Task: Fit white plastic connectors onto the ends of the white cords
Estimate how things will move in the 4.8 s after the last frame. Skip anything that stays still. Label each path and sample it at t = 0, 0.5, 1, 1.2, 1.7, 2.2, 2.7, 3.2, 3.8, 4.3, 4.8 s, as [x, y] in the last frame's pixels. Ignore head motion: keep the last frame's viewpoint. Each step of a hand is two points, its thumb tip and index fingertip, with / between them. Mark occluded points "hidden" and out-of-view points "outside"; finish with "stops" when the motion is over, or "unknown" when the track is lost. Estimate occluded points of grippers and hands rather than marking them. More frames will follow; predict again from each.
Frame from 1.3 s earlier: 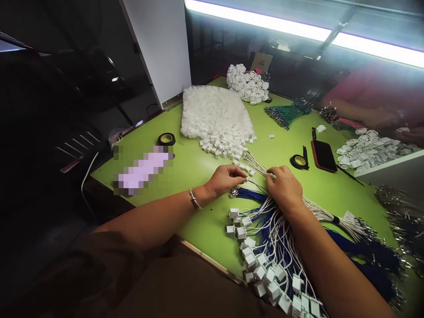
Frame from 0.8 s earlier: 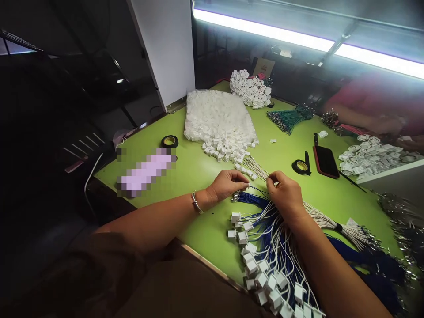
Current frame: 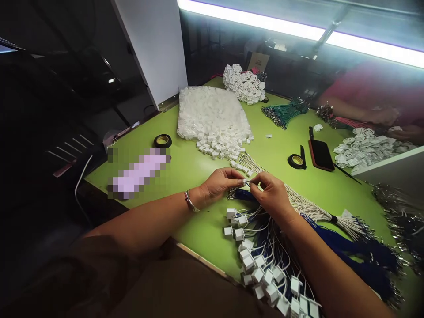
small white plastic connector: hidden hidden hidden hidden hidden [228, 159] [244, 177] [244, 180] stops
white cord: hidden hidden hidden hidden hidden hidden [251, 181] [253, 185] [253, 189] [255, 188] [259, 189]
left hand: [247, 183]/[245, 180] [247, 186]/[246, 185] [247, 186]/[246, 183] [248, 187]/[248, 185] [245, 184]/[254, 183] [227, 166]/[233, 169] [246, 175]/[245, 175] [247, 177]/[246, 177] [248, 181]/[247, 179] stops
right hand: [254, 184]/[252, 186] [253, 186]/[251, 191] [251, 188]/[249, 194] [253, 189]/[251, 195] [242, 190]/[241, 192] [240, 193]/[239, 194] [251, 182]/[249, 183] [252, 185]/[252, 188] [253, 186]/[253, 191] [252, 186]/[248, 188] [266, 173]/[263, 174]

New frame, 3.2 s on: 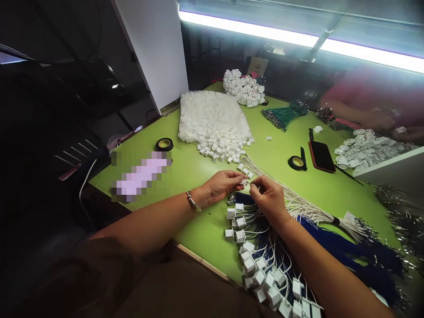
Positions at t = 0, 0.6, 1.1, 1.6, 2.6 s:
right hand: [253, 186]/[252, 190] [253, 188]/[253, 193] [253, 188]/[249, 190] [267, 174]/[264, 176] [253, 157]/[252, 159]

